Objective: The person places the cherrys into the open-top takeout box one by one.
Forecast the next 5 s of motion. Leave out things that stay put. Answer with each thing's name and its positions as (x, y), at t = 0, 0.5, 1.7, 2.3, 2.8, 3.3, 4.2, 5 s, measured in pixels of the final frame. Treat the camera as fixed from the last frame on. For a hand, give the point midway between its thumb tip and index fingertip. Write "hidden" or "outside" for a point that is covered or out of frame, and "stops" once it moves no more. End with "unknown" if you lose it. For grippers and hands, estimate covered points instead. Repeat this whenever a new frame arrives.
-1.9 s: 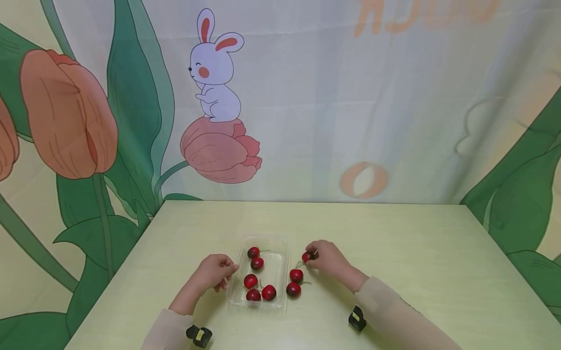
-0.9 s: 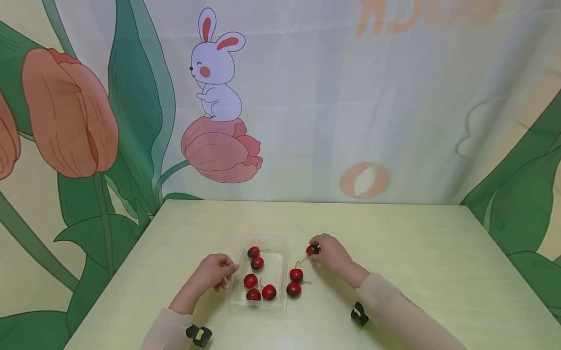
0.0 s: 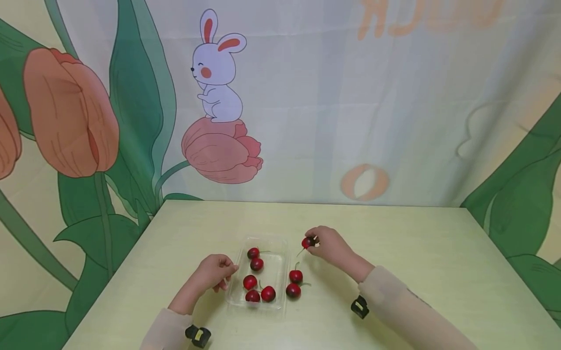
red cherry with green stem: (309, 242) (300, 240) (270, 252) (268, 255) (265, 257) stops
right hand: (306, 239) (298, 237) (269, 249) (268, 250) (266, 251) (265, 254) (266, 252) (265, 247)

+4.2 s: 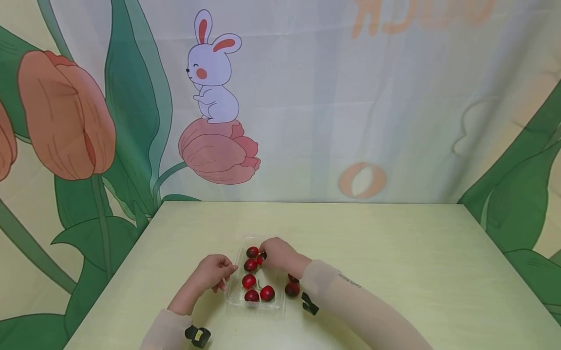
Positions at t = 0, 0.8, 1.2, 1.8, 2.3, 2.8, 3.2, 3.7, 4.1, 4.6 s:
red cherry with green stem: (293, 278) (293, 278) (293, 278) (293, 278) (293, 278) (293, 278) (294, 274) (294, 273) (295, 271) (298, 265)
right hand: (264, 252) (263, 247) (265, 244) (282, 246) (294, 258) (292, 265) (291, 265) (291, 267) (292, 264) (295, 259)

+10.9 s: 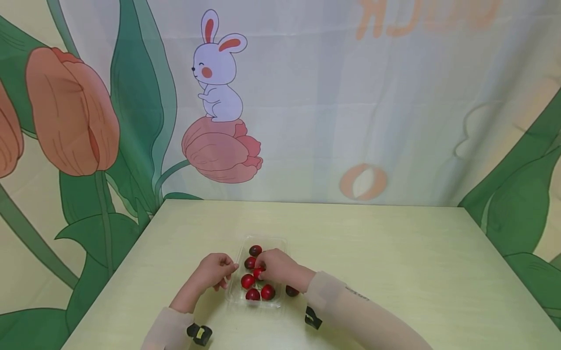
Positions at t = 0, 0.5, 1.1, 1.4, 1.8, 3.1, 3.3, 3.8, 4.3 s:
right hand: (260, 267) (260, 266) (262, 259) (264, 256) (271, 254) (295, 274) (294, 276) stops

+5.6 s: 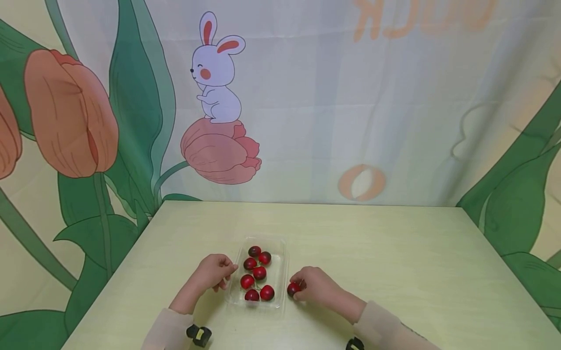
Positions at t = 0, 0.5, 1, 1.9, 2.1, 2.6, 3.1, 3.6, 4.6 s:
red cherry with green stem: (294, 289) (294, 285) (293, 280) (294, 263) (294, 260) (292, 256) (284, 254) (277, 254) (272, 256)
right hand: (292, 283) (292, 279) (292, 274) (293, 257) (293, 255) (291, 250) (284, 249) (276, 250) (271, 253)

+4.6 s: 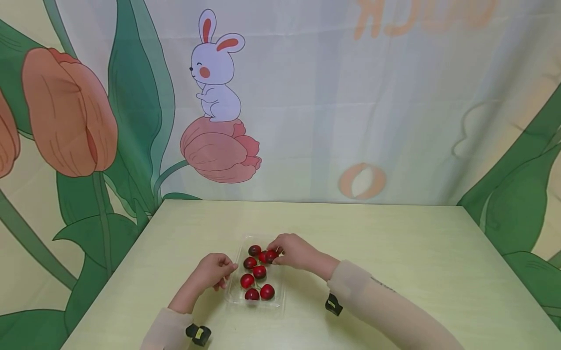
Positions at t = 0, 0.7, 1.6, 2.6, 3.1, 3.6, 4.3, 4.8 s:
red cherry with green stem: (272, 256) (271, 259) (270, 263) (270, 266) stops
right hand: (271, 252) (271, 255) (271, 260) (273, 262) (272, 263) (272, 263) (269, 259) (273, 246)

